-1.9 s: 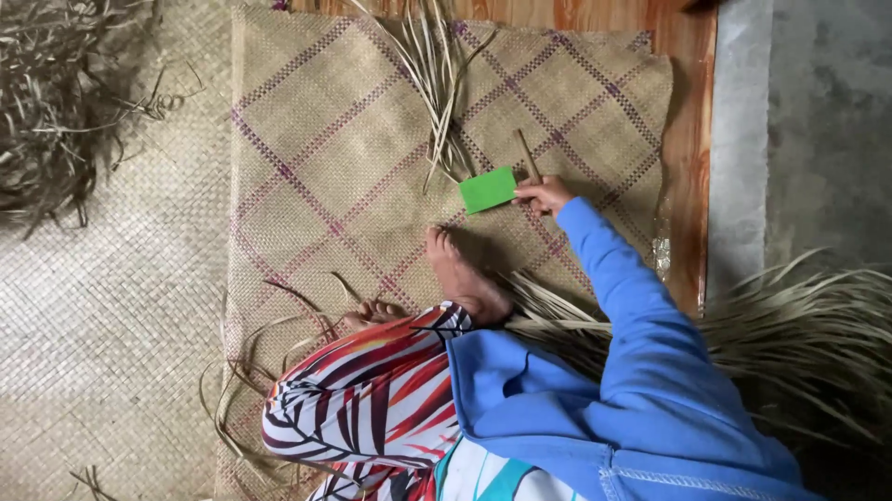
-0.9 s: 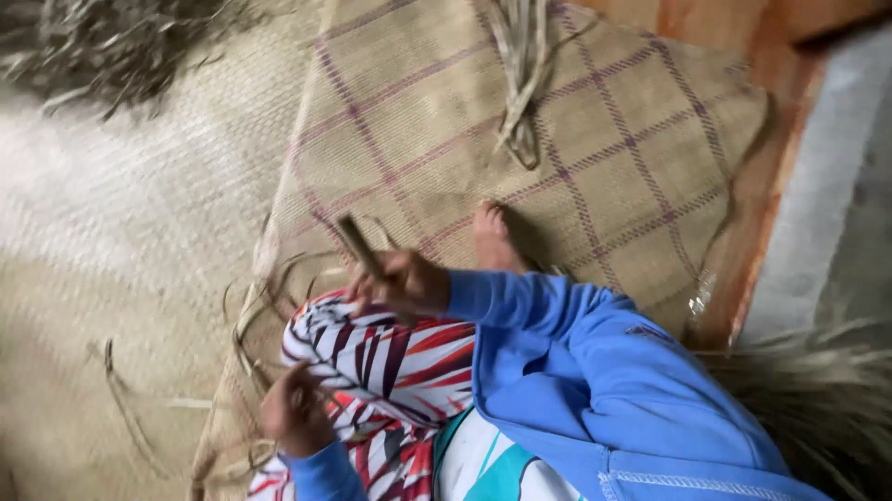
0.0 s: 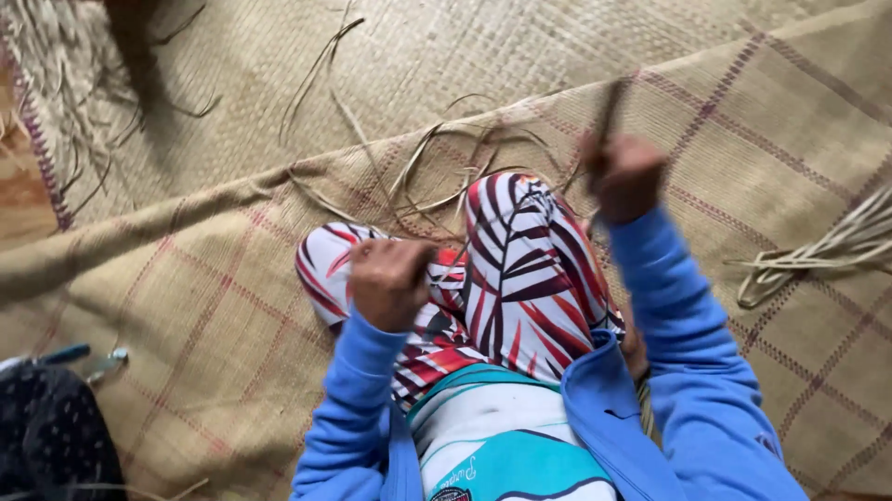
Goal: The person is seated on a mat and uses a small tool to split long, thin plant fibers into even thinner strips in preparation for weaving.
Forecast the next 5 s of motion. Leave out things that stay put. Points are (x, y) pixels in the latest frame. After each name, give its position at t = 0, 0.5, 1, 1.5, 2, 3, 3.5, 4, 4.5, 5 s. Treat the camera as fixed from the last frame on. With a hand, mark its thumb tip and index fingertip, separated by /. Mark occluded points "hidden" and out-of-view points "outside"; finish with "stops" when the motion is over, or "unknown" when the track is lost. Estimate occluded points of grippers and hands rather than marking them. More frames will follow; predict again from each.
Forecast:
flat bamboo stick tool: (602, 136) (500, 226) (640, 145) (638, 138) (649, 135) (704, 108) (615, 162) (494, 207) (468, 249) (450, 225)
long thin plant fiber strip: (467, 257) (462, 250) (481, 220) (492, 199) (466, 170) (521, 177) (468, 118) (556, 129) (573, 193) (572, 161)
left hand: (423, 250)/(429, 251) (460, 261)/(463, 252) (401, 235)/(403, 239) (375, 224)/(374, 232) (383, 238)/(385, 236) (372, 236)/(367, 240) (424, 244)/(425, 223) (457, 258)/(448, 229) (459, 257)/(454, 234) (468, 270)/(468, 265)
right hand: (593, 138)/(610, 163) (483, 234)/(480, 239) (627, 130)/(605, 127) (617, 124)/(609, 155) (625, 123)/(616, 129) (730, 69)/(705, 97) (582, 170)/(563, 173) (467, 220)/(458, 223) (437, 239)/(471, 241) (456, 226)/(473, 233)

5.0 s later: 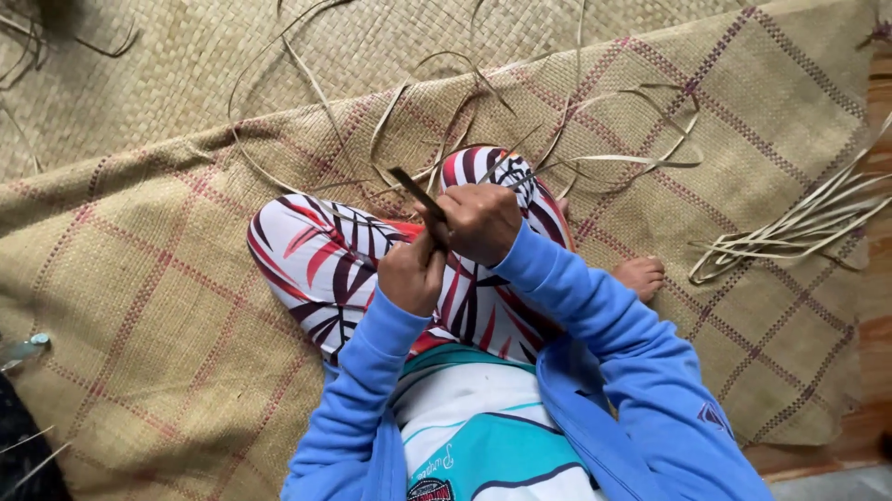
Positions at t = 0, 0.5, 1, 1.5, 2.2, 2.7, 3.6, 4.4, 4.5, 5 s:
flat bamboo stick tool: (425, 206) (561, 84) (599, 92) (456, 184) (605, 82) (530, 129) (489, 227) (479, 255) (507, 229) (744, 73)
long thin plant fiber strip: (557, 139) (456, 233) (416, 128) (460, 253) (470, 237) (379, 170) (413, 196) (522, 225) (538, 221) (529, 221)
left hand: (443, 252)/(442, 247) (356, 347)/(371, 354) (324, 240)/(305, 220) (468, 241)/(454, 257) (385, 331)/(390, 344) (473, 224)/(470, 186) (480, 233)/(471, 229) (493, 259)/(486, 261) (502, 267)/(491, 267) (466, 239)/(490, 218)
right hand: (432, 208)/(450, 215) (539, 87)/(556, 129) (565, 100)/(578, 141) (448, 194)/(479, 217) (587, 80)/(596, 121) (511, 143)/(536, 186) (498, 228)/(494, 221) (496, 265)/(494, 261) (494, 259)/(504, 268) (722, 92)/(734, 85)

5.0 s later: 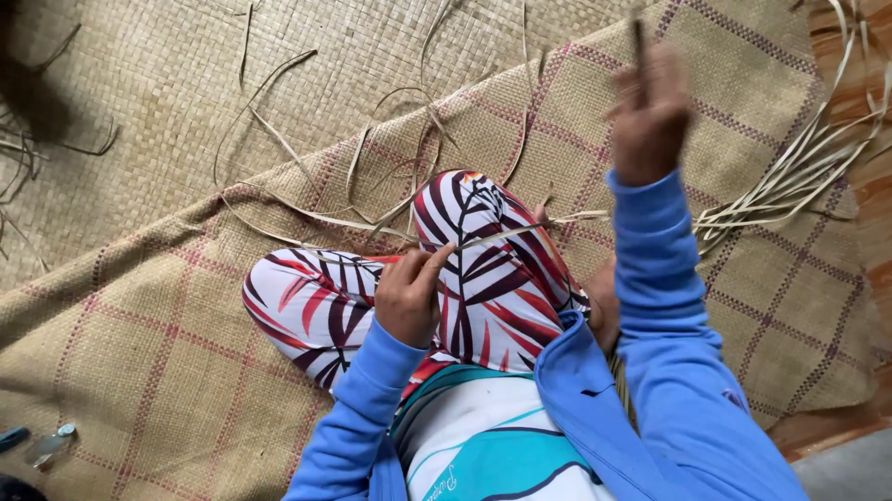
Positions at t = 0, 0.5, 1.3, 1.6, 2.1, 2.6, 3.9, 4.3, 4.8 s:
flat bamboo stick tool: (640, 70) (530, 276) (515, 294) (597, 225) (627, 160) (456, 260) (548, 105) (439, 236) (441, 228)
long thin plant fiber strip: (488, 238) (476, 274) (492, 251) (467, 233) (455, 192) (531, 236) (346, 256) (370, 177) (404, 230)
left hand: (434, 267)/(450, 243) (480, 288)/(463, 276) (472, 278)/(471, 276) (385, 258)/(395, 255) (365, 250)/(351, 228) (444, 276)/(429, 259) (121, 438)/(155, 436) (435, 262)/(434, 255) (444, 271)/(437, 278)
right hand: (629, 89)/(632, 82) (486, 293)/(486, 281) (481, 273)/(472, 250) (575, 200)/(561, 204) (606, 160)/(587, 150) (420, 276)/(450, 258) (532, 94)/(542, 136) (418, 234)/(460, 244) (428, 228)/(459, 244)

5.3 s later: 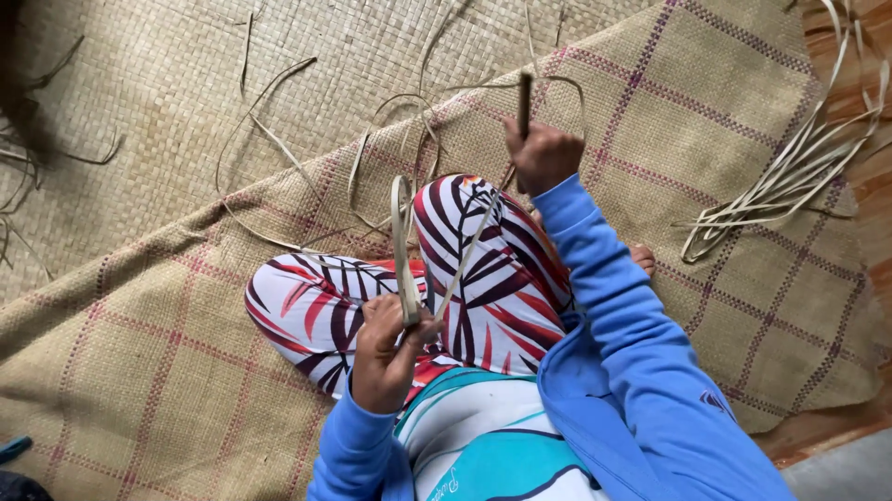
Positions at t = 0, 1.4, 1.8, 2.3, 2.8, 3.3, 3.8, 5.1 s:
flat bamboo stick tool: (523, 128) (477, 245) (457, 249) (479, 156) (559, 115) (431, 233) (462, 190) (435, 226)
long thin plant fiber strip: (453, 271) (441, 217) (447, 258) (439, 250) (320, 278) (377, 188) (412, 213) (370, 193)
left hand: (431, 326)/(436, 338) (430, 267)/(436, 270) (440, 272)/(441, 273) (406, 313)/(423, 328) (73, 449)/(102, 439) (432, 259)/(433, 262) (432, 282)/(428, 297) (435, 267)/(433, 270)
right hand: (505, 121)/(526, 150) (462, 248)/(435, 246) (422, 263)/(445, 263) (455, 157)/(488, 186) (544, 103)/(558, 142) (415, 242)/(451, 253) (439, 193)/(474, 220) (412, 234)/(450, 255)

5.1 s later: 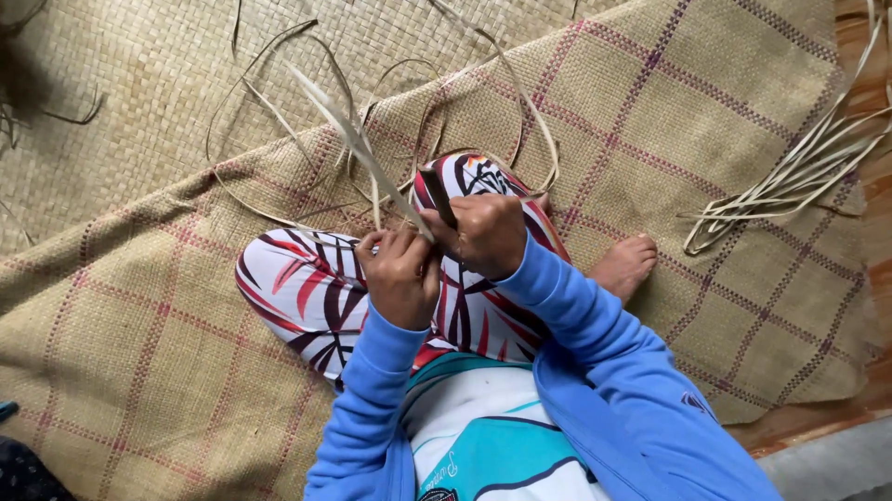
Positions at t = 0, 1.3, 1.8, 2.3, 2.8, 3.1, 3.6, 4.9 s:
flat bamboo stick tool: (442, 206) (441, 214) (554, 200) (454, 233) (517, 138) (544, 120) (590, 109) hidden
long thin plant fiber strip: (374, 167) (388, 171) (294, 264) (416, 176) (391, 274) (381, 350) (402, 296) (356, 183)
left hand: (440, 247)/(437, 251) (436, 255)/(436, 263) (376, 310)/(387, 270) (449, 268)/(450, 268) (444, 301)/(450, 315) (393, 356)/(404, 370) (317, 364)/(337, 383) (387, 218)/(387, 225)
right hand: (418, 213)/(457, 237) (427, 229)/(467, 239) (545, 175)/(540, 187) (429, 237)/(471, 255) (493, 141)/(520, 176) (529, 109)/(545, 150) (583, 91)/(589, 131) unknown

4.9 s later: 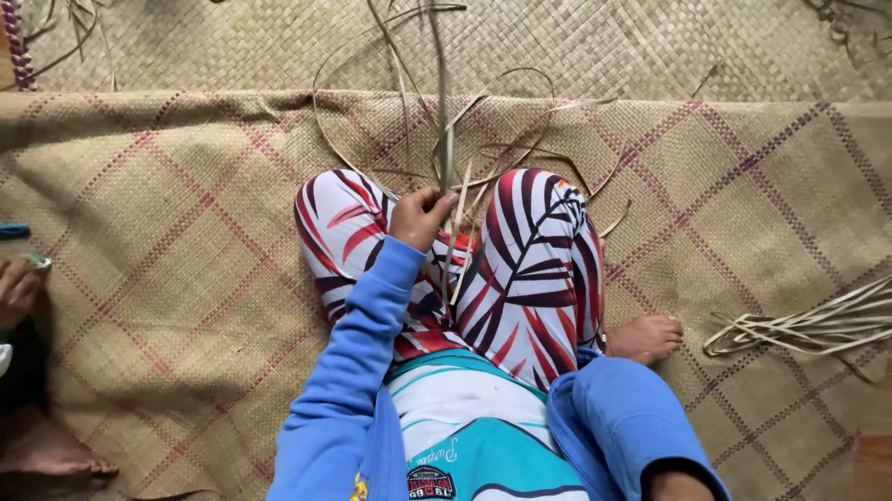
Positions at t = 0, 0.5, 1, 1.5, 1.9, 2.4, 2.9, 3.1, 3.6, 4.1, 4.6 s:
flat bamboo stick tool: hidden hidden (645, 297) (523, 220) (506, 223) (513, 232) (620, 237) (560, 227) (502, 213) (494, 238) (524, 300)
long thin plant fiber strip: (446, 153) (337, 64) (486, 162) (533, 188) (546, 201) (548, 223) (500, 214) (484, 211) (465, 223) (459, 204) (450, 155)
left hand: (460, 197)/(454, 203) (316, 101)/(333, 105) (465, 202)/(466, 190) (490, 229)/(489, 221) (496, 231)/(494, 232) (477, 238)/(472, 240) (376, 184)/(370, 186) (368, 160)/(354, 148) (480, 219)/(485, 222) (470, 203)/(475, 205) (422, 90)/(426, 98)

